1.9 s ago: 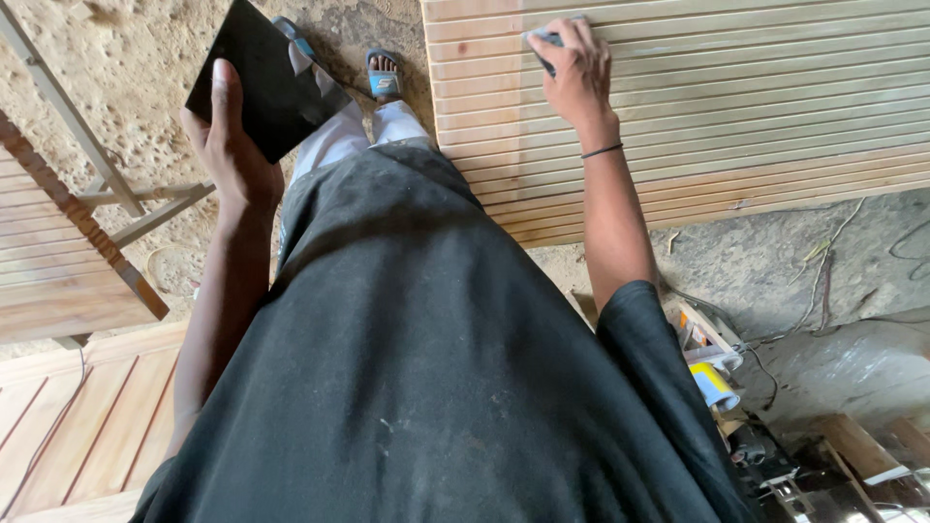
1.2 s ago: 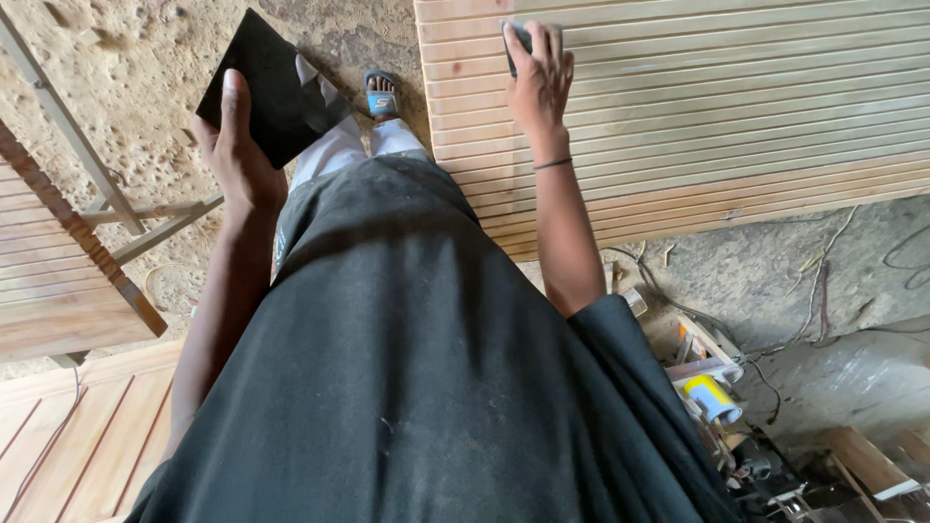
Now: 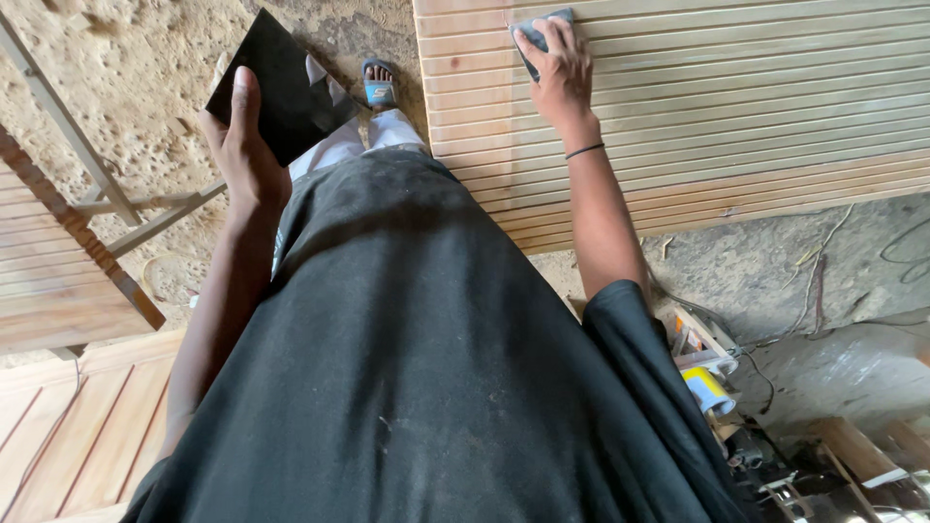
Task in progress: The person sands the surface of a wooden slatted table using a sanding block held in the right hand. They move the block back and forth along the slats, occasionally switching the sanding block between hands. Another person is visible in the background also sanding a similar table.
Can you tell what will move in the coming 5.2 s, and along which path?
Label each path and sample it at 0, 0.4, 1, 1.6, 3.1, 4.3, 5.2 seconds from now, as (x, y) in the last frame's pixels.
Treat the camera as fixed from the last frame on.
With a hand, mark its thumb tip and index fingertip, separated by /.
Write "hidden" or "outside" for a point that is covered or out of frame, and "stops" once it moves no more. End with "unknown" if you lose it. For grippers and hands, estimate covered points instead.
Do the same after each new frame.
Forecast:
large dark metal putty plate: (278, 90) (271, 88) (268, 90) (266, 100) (271, 83) (264, 82) (266, 74)
small dark scraper blade: (543, 41) (515, 38) (524, 22) (512, 22) (533, 21) outside (533, 2)
left hand: (237, 80)/(236, 79) (232, 77)/(232, 71) (228, 83)/(227, 77) (227, 88)/(226, 84) (235, 72)/(233, 69) (223, 73)/(223, 65) (226, 64)/(227, 58)
right hand: (535, 69)/(515, 36) (512, 56)/(514, 19) (517, 49)/(499, 6) (512, 35)/outside (532, 50)/(514, 9) (532, 22)/outside (533, 20)/outside

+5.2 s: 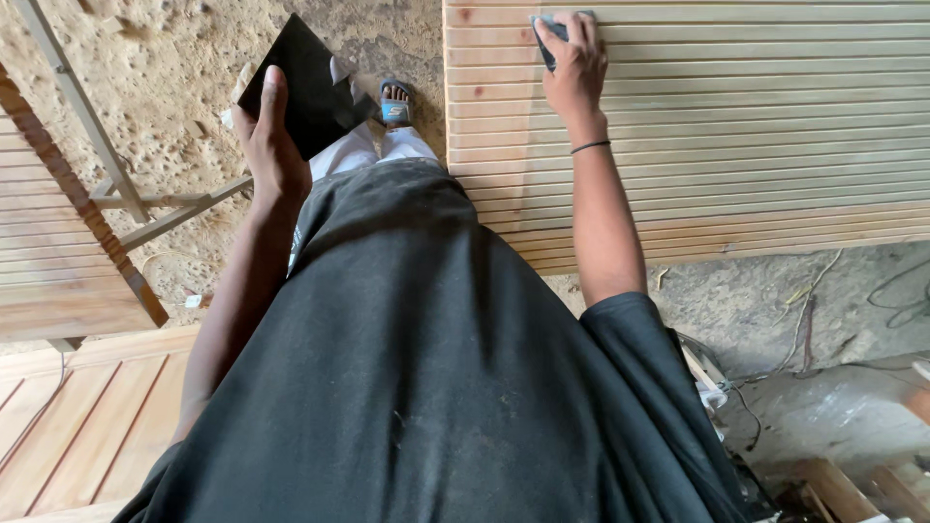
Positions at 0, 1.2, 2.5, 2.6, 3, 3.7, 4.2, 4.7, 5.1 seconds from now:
large dark metal putty plate: (305, 87) (401, 9) outside outside (278, 22) (305, 26) (297, 26) (301, 26) (291, 27)
small dark scraper blade: (557, 38) (482, 82) (523, 45) (561, 44) (562, 13) (558, 17) (556, 17) (549, 6) (567, 16)
left hand: (271, 76)/(269, 70) outside outside outside outside outside outside outside outside
right hand: (555, 55)/(538, 22) (484, 110)/(477, 52) (513, 60)/(503, 11) (546, 58)/(544, 10) (545, 38)/outside (542, 41)/outside (538, 43)/(535, 2) (537, 15)/outside (558, 22)/(554, 2)

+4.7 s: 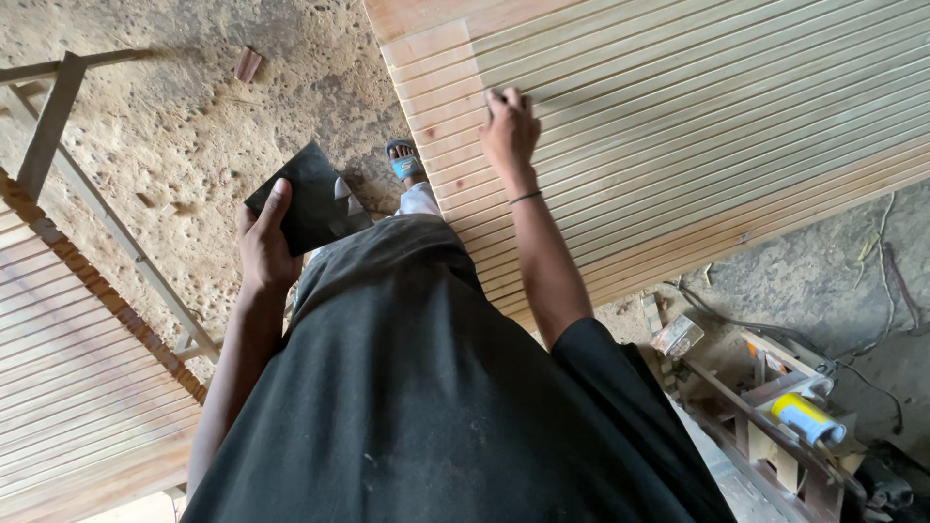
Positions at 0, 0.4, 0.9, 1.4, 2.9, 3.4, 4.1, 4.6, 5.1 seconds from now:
large dark metal putty plate: (308, 200) (301, 204) (307, 202) (300, 209) (309, 190) (333, 187) (332, 144) (283, 115) (304, 93)
small dark scraper blade: (496, 106) (512, 110) (499, 92) (502, 90) (495, 104) (444, 110) (424, 204) (490, 102) (482, 91)
left hand: (277, 186)/(282, 186) (271, 190)/(278, 187) (278, 190)/(284, 188) (271, 197)/(282, 193) (280, 178)/(293, 173) (301, 169)/(312, 164) (296, 125)/(313, 120) (246, 97)/(259, 95) (268, 72)/(277, 72)
right hand: (489, 116)/(487, 94) (507, 116)/(498, 103) (509, 91)/(501, 92) (499, 78)/(496, 72) (493, 108)/(487, 94) (441, 115)/(443, 103) (434, 213)/(411, 185) (491, 113)/(479, 99) (485, 92)/(487, 89)

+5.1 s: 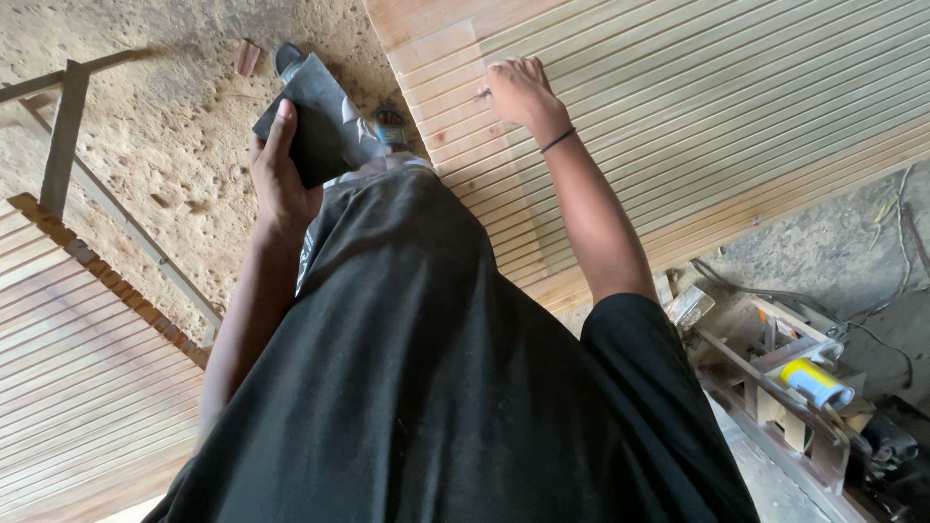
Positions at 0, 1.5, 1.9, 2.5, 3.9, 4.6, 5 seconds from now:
large dark metal putty plate: (317, 123) (417, 35) (307, 34) (265, 64) (316, 70) (394, 44) (349, 65)
small dark scraper blade: (488, 92) (535, 88) (538, 72) (512, 88) (473, 103) (506, 92) (511, 88)
left hand: (282, 108)/(290, 103) (400, 19)/(405, 17) (281, 27)/outside (212, 46)/(210, 40) (270, 48)/(269, 44) (346, 10)/(345, 11) (303, 32)/(306, 26)
right hand: (491, 92)/(494, 88) (530, 119)/(500, 86) (532, 83)/(518, 61) (496, 116)/(487, 83) (468, 117)/(463, 98) (519, 106)/(497, 72) (519, 86)/(508, 87)

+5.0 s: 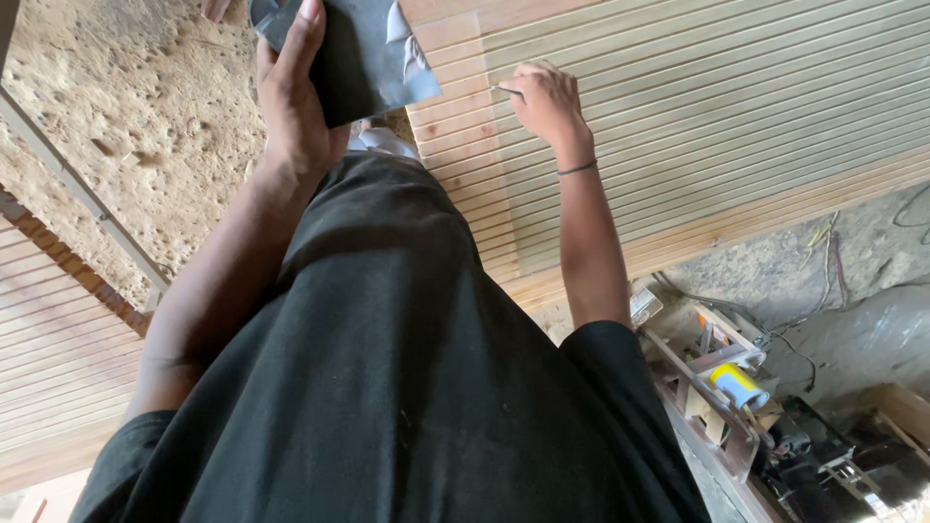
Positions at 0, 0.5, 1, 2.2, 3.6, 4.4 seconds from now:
large dark metal putty plate: (353, 58) (334, 73) (338, 74) (425, 54) (300, 89) (347, 103)
small dark scraper blade: (509, 92) (500, 85) (503, 75) (558, 133) (475, 88) (462, 89)
left hand: (308, 18)/(310, 8) (290, 41)/(292, 37) (296, 44)/(299, 40) (401, 11)/(409, 9) (253, 71)/(258, 63) (309, 77)/(314, 69)
right hand: (517, 90)/(506, 90) (513, 83)/(494, 84) (509, 65)/(506, 64) (548, 145)/(529, 105) (459, 111)/(450, 78) (457, 104)/(451, 82)

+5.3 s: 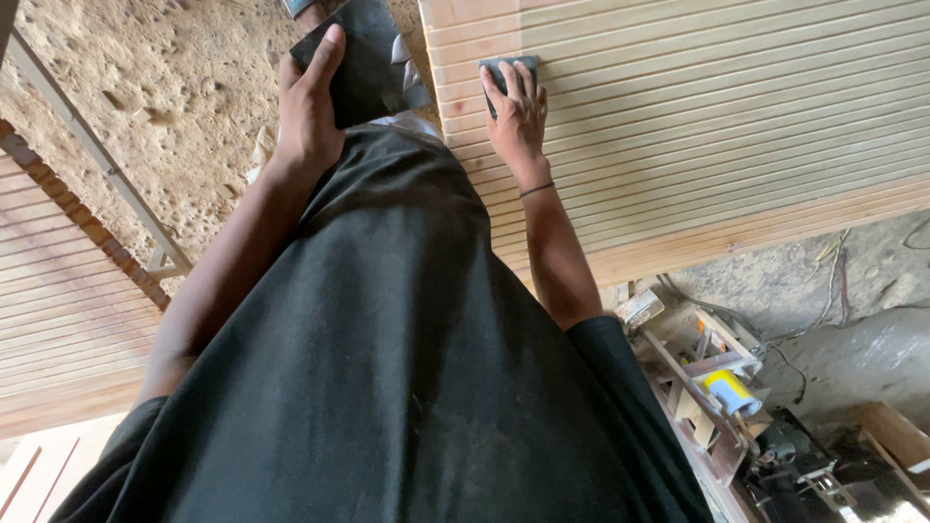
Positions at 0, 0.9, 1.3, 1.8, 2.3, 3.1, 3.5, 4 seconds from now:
large dark metal putty plate: (360, 64) (411, 4) (478, 15) outside (402, 67) (481, 67) (516, 50) (501, 38)
small dark scraper blade: (507, 81) (483, 72) (504, 126) (431, 181) (459, 188) (437, 139) (461, 191) (484, 237)
left hand: (328, 37)/(338, 33) outside outside outside (422, 59)/(459, 77) (533, 65)/(540, 75) outside/(565, 8) outside/(528, 13)
right hand: (492, 104)/(484, 69) (478, 83)/(478, 50) (482, 149)/(504, 94) (405, 197)/(422, 140) (425, 178)/(444, 138) (411, 168)/(419, 112) (441, 192)/(448, 156) (457, 249)/(500, 241)

